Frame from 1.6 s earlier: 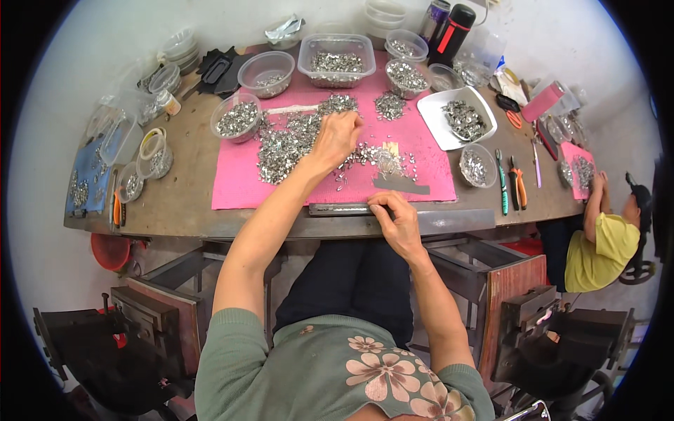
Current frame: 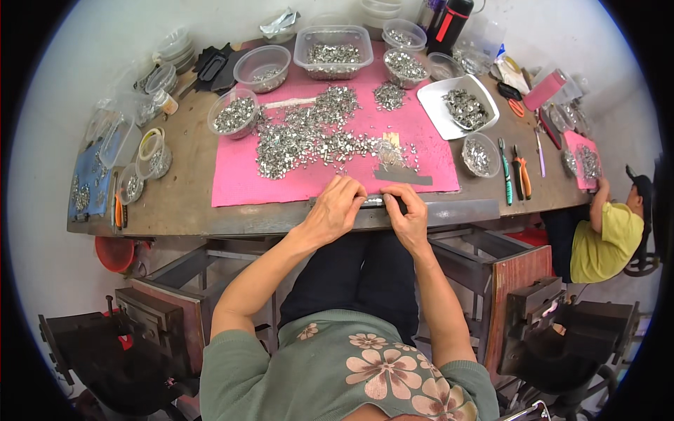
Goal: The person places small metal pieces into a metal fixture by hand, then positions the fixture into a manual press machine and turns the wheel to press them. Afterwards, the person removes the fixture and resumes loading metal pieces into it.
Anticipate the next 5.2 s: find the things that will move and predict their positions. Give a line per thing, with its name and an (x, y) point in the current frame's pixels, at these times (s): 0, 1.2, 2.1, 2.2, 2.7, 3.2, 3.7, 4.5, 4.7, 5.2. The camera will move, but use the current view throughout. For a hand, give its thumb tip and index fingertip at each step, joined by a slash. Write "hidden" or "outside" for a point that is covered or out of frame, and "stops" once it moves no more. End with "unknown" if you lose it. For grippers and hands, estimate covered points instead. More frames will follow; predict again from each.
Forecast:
dark rectangular metal fixture: (364, 202) (356, 201) (345, 201) (345, 201) (345, 201) (347, 202) (345, 202) (337, 201) (342, 203) (342, 203)
left hand: (360, 198)/(361, 194) (357, 206)/(356, 179) (330, 182)/(331, 177) (336, 185)/(337, 179) (332, 187)/(331, 184) (336, 200)/(334, 196) (340, 206)/(340, 196) (331, 168)/(331, 164) (337, 166)/(339, 159) (330, 172)/(329, 167)

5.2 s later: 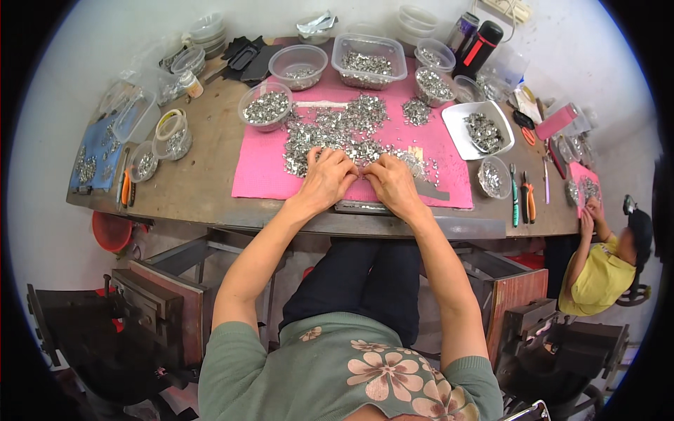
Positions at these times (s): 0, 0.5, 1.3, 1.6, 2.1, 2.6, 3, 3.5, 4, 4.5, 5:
left hand: (352, 177)/(352, 173) (356, 178)/(356, 174) (342, 158)/(339, 155) (184, 124)/(183, 124) (318, 143)/(319, 136) (324, 121)/(324, 120) (330, 127)/(332, 125) (356, 177)/(357, 168) (340, 174)/(338, 170) (343, 181)/(340, 178) (359, 192)/(358, 188)
right hand: (369, 175)/(368, 171) (377, 197)/(378, 192) (384, 197)/(385, 196) (374, 184)/(376, 181) (363, 179)/(371, 175) (368, 179)/(373, 175) (374, 187)/(378, 185) (378, 205)/(381, 203) (375, 191)/(375, 187) (374, 186)/(374, 180) (387, 208)/(388, 203)

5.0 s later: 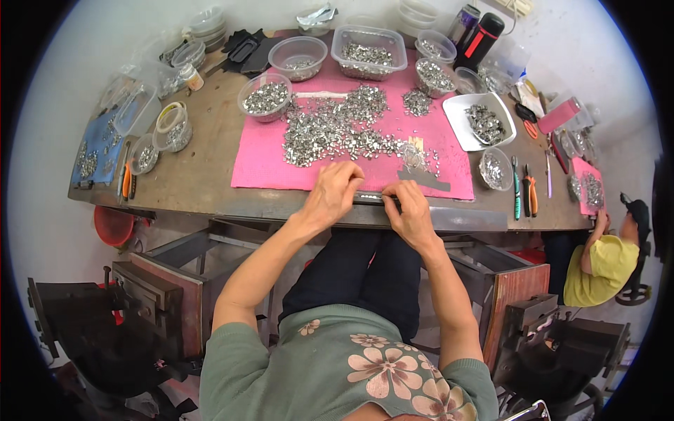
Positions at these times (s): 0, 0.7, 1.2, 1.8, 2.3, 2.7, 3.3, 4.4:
dark rectangular metal fixture: (370, 198) (382, 199) (381, 198) (380, 199) (377, 198) (378, 199) (382, 196) (524, 316)
left hand: (359, 181)/(358, 177) (374, 196)/(373, 191) (374, 202)/(374, 196) (370, 203)/(373, 189) (370, 204)/(373, 190) (370, 203)/(374, 190) (368, 202)/(372, 184) (526, 289)/(538, 283)
right hand: (387, 198)/(388, 193) (397, 183)/(396, 178) (379, 171)/(378, 167) (359, 167)/(362, 162) (390, 198)/(389, 193) (393, 201)/(392, 191) (405, 212)/(405, 193) (509, 340)/(524, 343)

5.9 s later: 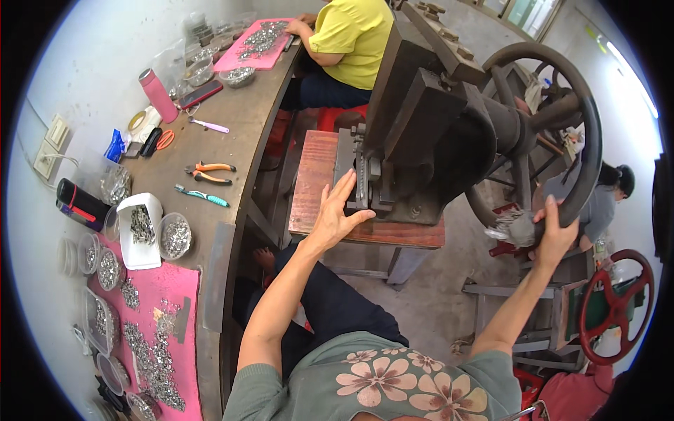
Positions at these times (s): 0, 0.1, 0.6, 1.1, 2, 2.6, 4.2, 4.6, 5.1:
dark rectangular metal fixture: (361, 183) (366, 181) (366, 178) (367, 177) (368, 177) (371, 178) (364, 177) (370, 176) (361, 160)
left hand: (375, 214)/(352, 171) (377, 213)/(355, 171) (375, 207)/(355, 172) (376, 208)/(365, 189) (374, 208)/(367, 194) (381, 207)/(364, 175) (377, 201)/(363, 170) (343, 151)/(344, 128) (368, 176)/(363, 152)
right hand: (553, 195)/(556, 199) (571, 175)/(572, 177) (584, 109)/(586, 123) (586, 107)/(585, 122) (588, 113)/(585, 125) (588, 115)/(585, 124) (559, 192)/(574, 184) (583, 99)/(597, 78) (575, 78)/(581, 54)

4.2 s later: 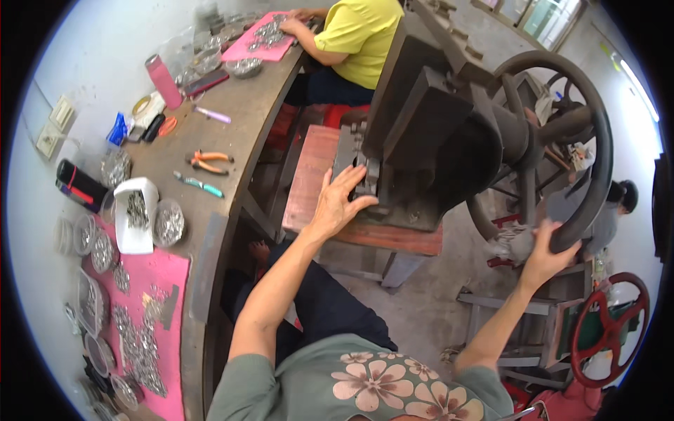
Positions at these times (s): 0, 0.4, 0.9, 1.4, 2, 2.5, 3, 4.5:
dark rectangular metal fixture: (362, 177) (368, 176) (360, 159) (310, 220) (203, 337) (188, 334) (179, 347) (171, 359)
flat dark metal strip: hidden hidden hidden hidden hidden hidden (187, 359) (188, 388)
left hand: (373, 202)/(361, 169) (342, 149)/(345, 126) (367, 176)/(363, 152) (307, 231)/(296, 221) (213, 340)/(200, 340) (193, 340)/(182, 334) (194, 361)/(178, 360) (175, 296)/(171, 296)
right hand: (563, 205)/(579, 197) (593, 108)/(608, 87) (586, 85)/(592, 61) (396, 237)/(390, 200) (217, 309)/(202, 308) (207, 311)/(185, 301) (204, 319)/(183, 307) (181, 281)/(175, 284)

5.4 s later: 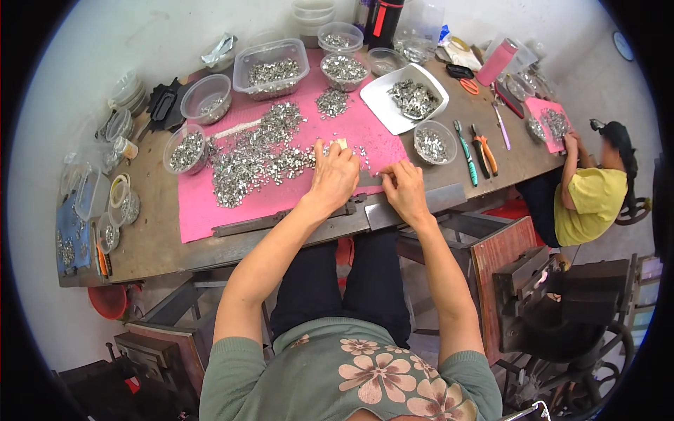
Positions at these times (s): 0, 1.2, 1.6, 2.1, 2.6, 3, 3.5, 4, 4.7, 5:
left hand: (353, 171)/(353, 166) (355, 185)/(358, 180) (365, 174)/(369, 171) (369, 175)/(369, 172) (352, 175)/(350, 174) (323, 205)/(322, 202) (327, 206)/(326, 203) (327, 208)/(327, 201) (332, 207)/(330, 202) (326, 205)/(328, 198)
right hand: (383, 176)/(385, 173) (384, 180)/(382, 172) (384, 180)/(382, 173) (386, 179)/(384, 173) (382, 179)/(384, 175) (380, 175)/(385, 173) (382, 174)/(387, 174) (340, 202)/(342, 199) (346, 200)/(347, 197) (342, 204)/(343, 199)

